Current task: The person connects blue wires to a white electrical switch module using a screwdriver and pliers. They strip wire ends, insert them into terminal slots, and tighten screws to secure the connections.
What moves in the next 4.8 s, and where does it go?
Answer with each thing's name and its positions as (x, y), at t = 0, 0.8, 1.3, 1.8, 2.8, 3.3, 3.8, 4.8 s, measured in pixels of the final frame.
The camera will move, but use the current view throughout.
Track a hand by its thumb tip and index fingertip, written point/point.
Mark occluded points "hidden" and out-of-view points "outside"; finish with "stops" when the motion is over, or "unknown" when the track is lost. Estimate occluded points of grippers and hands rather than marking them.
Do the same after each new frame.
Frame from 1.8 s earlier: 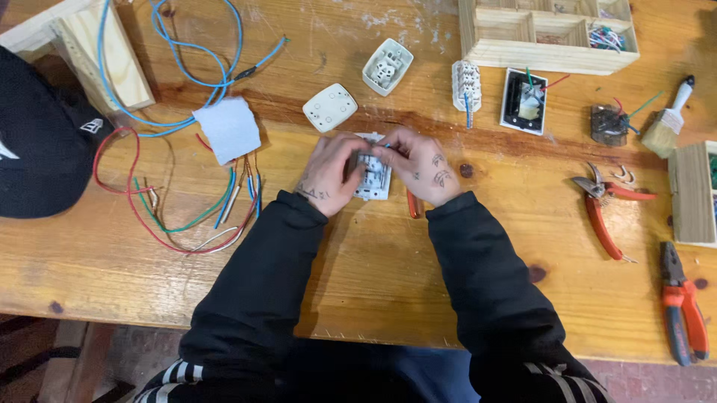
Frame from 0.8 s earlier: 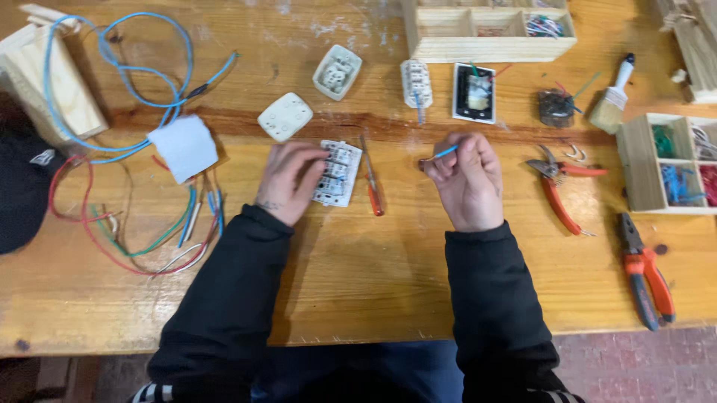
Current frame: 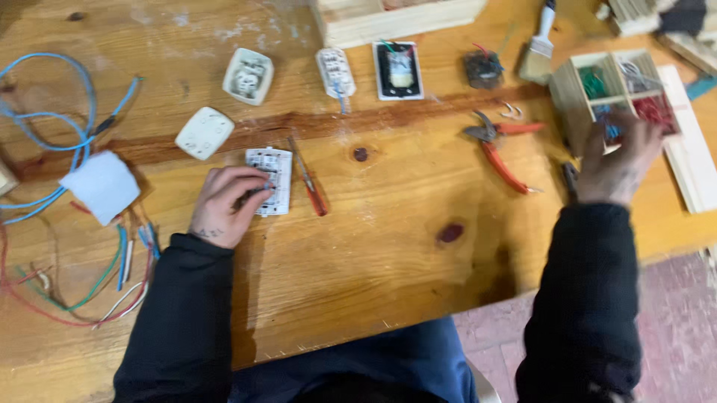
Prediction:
white triple switch module: (269, 180) (262, 182) (262, 181) (260, 180) (246, 172) (246, 172) (265, 174) (262, 175)
short blue wire piece: hidden (264, 183) (255, 186) (300, 150) (266, 189) (272, 183) hidden hidden
left hand: (271, 189)/(266, 183) (272, 194)/(263, 176) (270, 193)/(265, 175) (268, 192)/(262, 178) (264, 194)/(263, 198) (264, 194)/(259, 178) (283, 202)/(246, 160) (273, 204)/(239, 161)
right hand: (592, 127)/(606, 118) (264, 185)/(266, 178) (254, 186)/(257, 183) (311, 142)/(310, 143) (275, 179)/(268, 177) (287, 182)/(280, 177) (610, 162)/(611, 164) (639, 121)/(640, 120)

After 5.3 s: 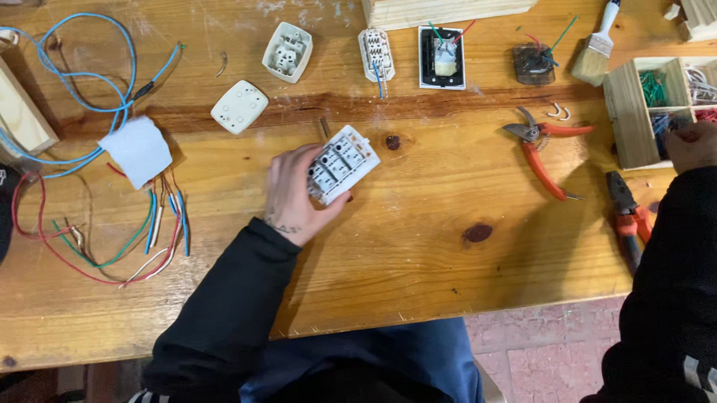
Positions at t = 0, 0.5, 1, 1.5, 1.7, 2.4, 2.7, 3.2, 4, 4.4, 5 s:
white triple switch module: (341, 165) (350, 159) (330, 151) (361, 212) (356, 197) (319, 175) (318, 174) (321, 179) (325, 184) stops
short blue wire piece: hidden hidden (395, 123) (370, 152) (381, 139) (354, 157) (352, 159) (352, 160) (348, 159) (346, 163) (347, 168)
left hand: (347, 193)/(321, 147) (353, 186)/(328, 143) (343, 184)/(308, 150) (358, 201)/(359, 174) (356, 195)/(359, 173) (313, 166)/(319, 147) (300, 158)/(319, 146) (302, 159)/(326, 149) (307, 159)/(331, 158) (306, 157)/(331, 158) (322, 166)/(329, 161)
right hand: (660, 130)/(667, 136) (676, 108)/(680, 129) (400, 125)/(398, 118) (367, 147)/(362, 144) (370, 142)/(370, 136) (338, 160)/(333, 157) (335, 159)/(329, 159) (336, 155)/(329, 154) (333, 153)/(331, 151) (327, 158)/(328, 153) (344, 168)/(348, 148)

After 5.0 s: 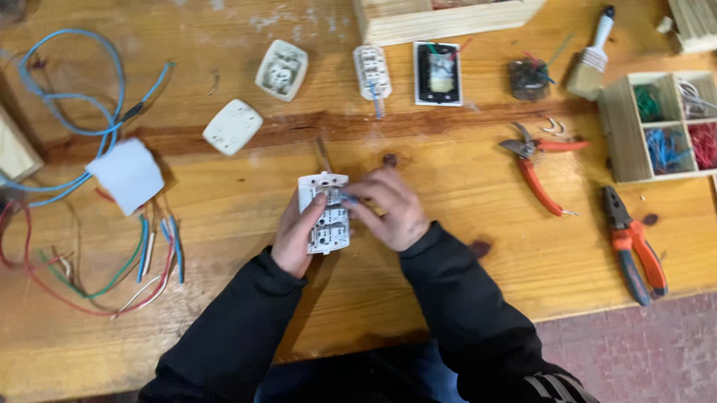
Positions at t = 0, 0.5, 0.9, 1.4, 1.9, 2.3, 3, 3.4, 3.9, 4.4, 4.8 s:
white triple switch module: (325, 213) (316, 208) (325, 219) (342, 203) (337, 202) (293, 188) (293, 188) (294, 188) (291, 188) (297, 192) (301, 190)
short blue wire piece: (348, 198) (548, 158) (569, 185) stops
small curved white jumper wire: (559, 129) (559, 129) (559, 129) (511, 134) (435, 141) (336, 151) (304, 177) (300, 175) (297, 175) (304, 179) hidden
left hand: (322, 193)/(329, 185) (306, 190)/(315, 178) (298, 189)/(330, 184) (321, 199)/(325, 184) (348, 232)/(326, 173) (301, 208)/(286, 164) (318, 212)/(287, 161) (319, 212)/(288, 161) (315, 211)/(285, 160) (320, 212)/(291, 167) (325, 208)/(294, 164)
right hand: (346, 200)/(350, 180) (537, 164)/(539, 162) (588, 159)/(597, 166) (560, 125)/(578, 121) (578, 99)/(598, 97) (348, 148)/(340, 138) (312, 179)/(302, 171) (311, 179)/(302, 170) (307, 180)/(299, 172) (312, 186)/(306, 181) (312, 190)/(300, 179)

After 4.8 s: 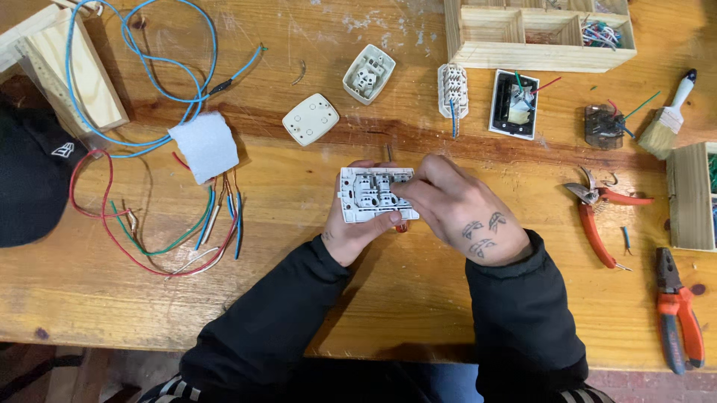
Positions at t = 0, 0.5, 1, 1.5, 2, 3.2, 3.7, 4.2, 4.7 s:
white triple switch module: (379, 195) (375, 193) (407, 217) (409, 221) (397, 208) (388, 203) stops
small curved white jumper wire: (614, 179) (614, 179) (614, 179) (593, 167) (558, 148) (397, 192) (393, 196) stops
left hand: (399, 217)/(376, 169) (394, 217)/(370, 160) (413, 243)/(410, 184) (415, 249)/(412, 195) (406, 232)/(396, 185) (407, 228)/(390, 173) (405, 225)/(387, 170) (405, 224)/(388, 171) (407, 228)/(390, 175)
right hand: (402, 199)/(392, 186) (420, 201)/(414, 180) outside (598, 173)/(620, 175) (578, 146)/(582, 134) (413, 198)/(401, 194) (408, 204)/(398, 199) (404, 206)/(394, 200) (403, 209)/(399, 205)

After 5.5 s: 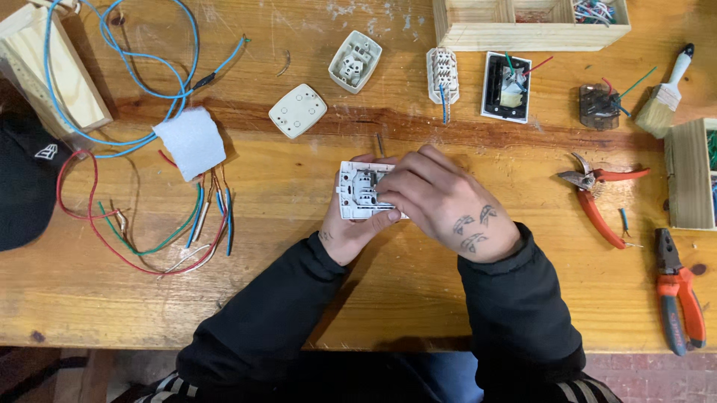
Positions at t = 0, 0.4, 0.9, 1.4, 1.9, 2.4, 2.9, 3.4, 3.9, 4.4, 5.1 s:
white triple switch module: (376, 191) (374, 190) (377, 187) (391, 179) (373, 194) (376, 197) (372, 192) (371, 194) (361, 184) (364, 188) (354, 190)
orange-handled screwdriver: (380, 143) (380, 143) (380, 143) (380, 143) (380, 143) (424, 188) (459, 193) (428, 193) (418, 189) (421, 184) (406, 200)
left hand: (395, 214)/(375, 161) (393, 211)/(372, 159) (393, 212)/(374, 154) (382, 200)/(375, 163) (347, 168)/(371, 154) (364, 176)/(383, 163) (360, 171)/(377, 160) (361, 170)/(377, 158) (353, 164)/(359, 151) (345, 171)/(349, 162) (348, 166)/(347, 152)
right hand: (383, 195)/(383, 190) (380, 190)/(376, 185) (389, 189)/(374, 177) (419, 179)/(409, 165) (409, 196)/(409, 187) (425, 197)/(428, 180) (509, 201)/(512, 180) (452, 209)/(462, 196) (431, 203)/(440, 188) (452, 191)/(451, 179) (417, 215)/(428, 201)

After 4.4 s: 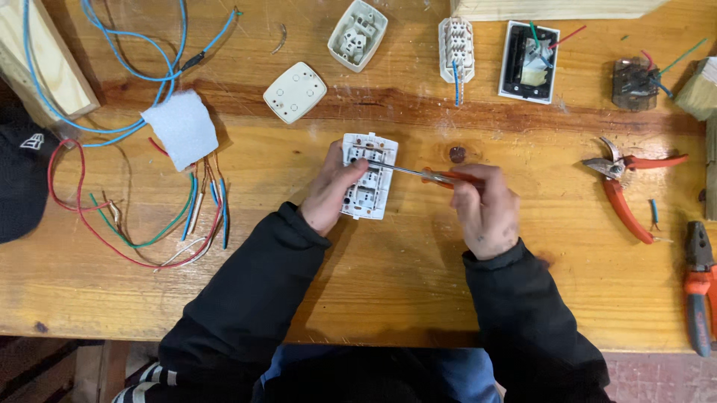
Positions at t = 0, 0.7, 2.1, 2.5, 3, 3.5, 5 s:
orange-handled screwdriver: (428, 175) (413, 191) (420, 162) (426, 171) (425, 169) (420, 172) (421, 178)
right hand: (462, 183)/(462, 169) (423, 207)/(436, 192) (470, 178)/(465, 156) (477, 177)/(461, 156) (483, 176)/(455, 169) (472, 179)/(455, 172) (480, 178)/(451, 195)

